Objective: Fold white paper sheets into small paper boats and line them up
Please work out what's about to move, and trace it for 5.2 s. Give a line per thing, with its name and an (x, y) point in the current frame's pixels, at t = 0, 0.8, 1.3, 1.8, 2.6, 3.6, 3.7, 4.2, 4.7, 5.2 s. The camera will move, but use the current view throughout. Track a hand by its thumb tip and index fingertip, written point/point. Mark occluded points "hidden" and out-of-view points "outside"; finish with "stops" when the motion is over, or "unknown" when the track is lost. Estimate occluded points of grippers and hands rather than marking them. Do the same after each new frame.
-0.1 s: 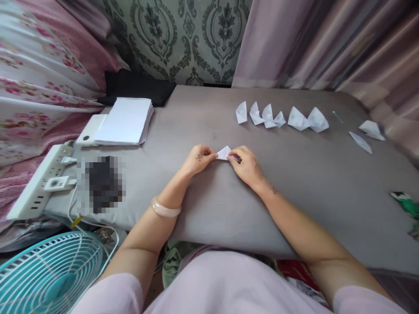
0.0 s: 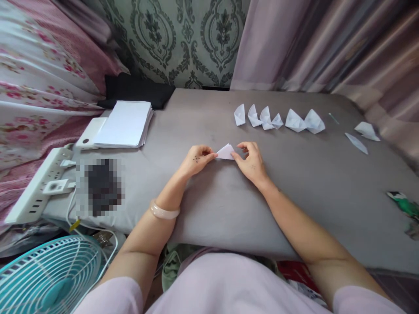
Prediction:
white folded paper boat: (226, 153) (229, 149) (229, 149) (232, 157) (220, 156) (223, 147) (222, 145) (223, 145) (221, 149) (226, 149)
left hand: (219, 155)/(214, 159) (221, 145)/(217, 145) (220, 145)/(217, 148) (226, 159)/(226, 157) (225, 150)/(223, 149) (221, 147)/(219, 147) (219, 146)/(216, 145) (223, 149)/(222, 146) (221, 148)/(221, 146) (222, 144)/(227, 149)
right hand: (232, 153)/(236, 146) (233, 151)/(239, 149) (233, 150)/(238, 148) (235, 156)/(237, 150) (225, 149)/(226, 149) (237, 140)/(232, 139) (236, 142)/(232, 140) (230, 147)/(227, 145) (226, 148)/(225, 149) (232, 149)/(226, 150)

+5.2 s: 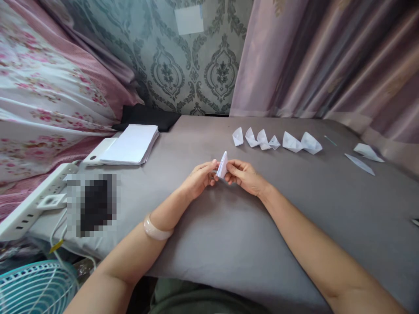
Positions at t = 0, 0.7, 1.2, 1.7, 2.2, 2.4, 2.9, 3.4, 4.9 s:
white folded paper boat: (222, 166) (223, 169) (221, 171) (216, 175) (214, 172) (214, 177) (219, 175) (221, 173) (221, 176)
left hand: (218, 161)/(223, 167) (223, 168)/(212, 168) (223, 168)/(219, 160) (219, 164)/(218, 170) (213, 163)/(210, 171) (217, 166)/(213, 177) (221, 168)/(220, 170) (222, 169)/(222, 167) (224, 168)/(224, 167)
right hand: (227, 166)/(222, 168) (226, 165)/(228, 168) (224, 167)/(221, 166) (217, 170)/(216, 178) (213, 180)/(213, 166) (216, 177)/(210, 177) (220, 172)/(219, 169) (222, 170)/(221, 168) (224, 168)/(226, 168)

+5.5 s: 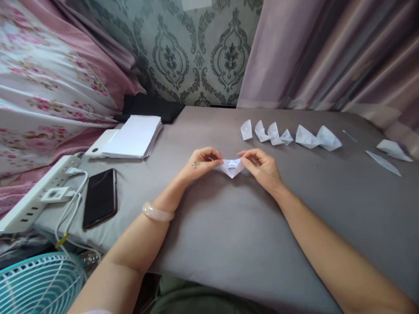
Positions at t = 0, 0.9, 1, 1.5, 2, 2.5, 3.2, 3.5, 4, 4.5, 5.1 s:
white folded paper boat: (232, 167) (232, 156) (231, 155) (228, 156) (227, 156) (230, 161) (231, 161) (230, 157) (228, 160) (225, 163) (222, 166)
left hand: (225, 161)/(222, 160) (217, 149)/(210, 150) (216, 150)/(210, 151) (226, 156)/(224, 157) (220, 153)/(218, 153) (223, 157)/(222, 159) (231, 159)/(222, 168) (228, 156)/(223, 166) (222, 156)/(221, 154) (227, 157)/(228, 156) (220, 163)/(224, 160)
right hand: (242, 158)/(245, 159) (251, 149)/(256, 152) (249, 152)/(254, 154) (241, 156)/(247, 156) (247, 150)/(252, 152) (228, 160)/(228, 166) (231, 158)/(230, 167) (233, 160)/(234, 166) (239, 160)/(234, 161) (225, 167)/(226, 168) (225, 173)/(224, 171)

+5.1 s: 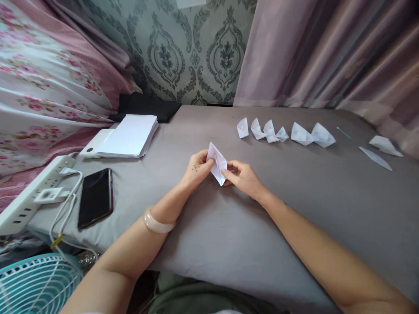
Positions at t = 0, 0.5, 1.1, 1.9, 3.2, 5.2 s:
white folded paper boat: (217, 164) (223, 170) (223, 175) (223, 175) (218, 159) (219, 170)
left hand: (216, 161)/(219, 159) (219, 165)/(225, 158) (216, 170)/(220, 171) (222, 162)/(223, 165) (206, 153)/(208, 148) (212, 164)/(214, 162)
right hand: (220, 172)/(220, 170) (225, 168)/(223, 172) (224, 172)/(225, 178) (222, 172)/(225, 179) (226, 166)/(220, 164) (229, 180)/(226, 179)

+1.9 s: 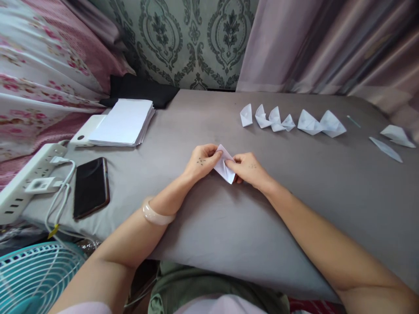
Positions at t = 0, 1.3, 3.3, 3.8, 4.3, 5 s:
white folded paper boat: (225, 165) (220, 148) (221, 161) (226, 165) (224, 167) (210, 151)
left hand: (224, 152)/(226, 155) (208, 142)/(210, 136) (214, 154)/(215, 152) (222, 161)/(225, 162) (223, 165)/(223, 164) (208, 154)/(211, 145)
right hand: (224, 163)/(227, 169) (229, 156)/(222, 154) (231, 171)/(228, 169) (225, 171)/(227, 177) (227, 172)/(228, 177) (216, 168)/(216, 161)

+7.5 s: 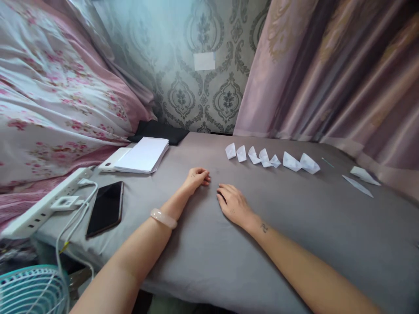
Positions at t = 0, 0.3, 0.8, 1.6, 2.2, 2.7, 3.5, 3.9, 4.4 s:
flat white paper sheet: (143, 154) (143, 154) (143, 154) (143, 154) (143, 154) (143, 154) (149, 154) (143, 153) (185, 162)
left hand: (210, 172)/(210, 175) (207, 178)/(207, 180) (146, 160)/(147, 157) (150, 172)/(145, 164) (150, 170)/(143, 162) (151, 166)/(146, 168) (150, 169)/(144, 169) (130, 152)/(130, 149) (190, 172)/(191, 171)

